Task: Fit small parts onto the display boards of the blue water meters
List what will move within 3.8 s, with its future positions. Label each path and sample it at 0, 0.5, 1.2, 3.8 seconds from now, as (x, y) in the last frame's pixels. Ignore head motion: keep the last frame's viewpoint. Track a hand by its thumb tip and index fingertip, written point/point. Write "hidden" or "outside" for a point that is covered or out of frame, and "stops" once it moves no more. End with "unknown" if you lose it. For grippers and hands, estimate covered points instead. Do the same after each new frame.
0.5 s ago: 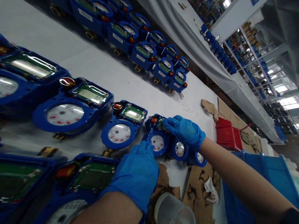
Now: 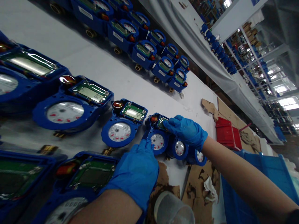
right hand: (170, 128)/(166, 126) (172, 130)/(167, 127) (176, 127)/(170, 122) outside/(216, 221)

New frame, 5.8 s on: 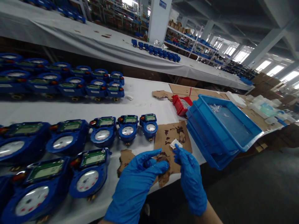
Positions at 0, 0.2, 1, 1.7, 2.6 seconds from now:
right hand: (181, 154)/(177, 150) (146, 171)/(146, 165) (108, 124)/(102, 123) (104, 126)/(106, 127) (105, 128)/(107, 129)

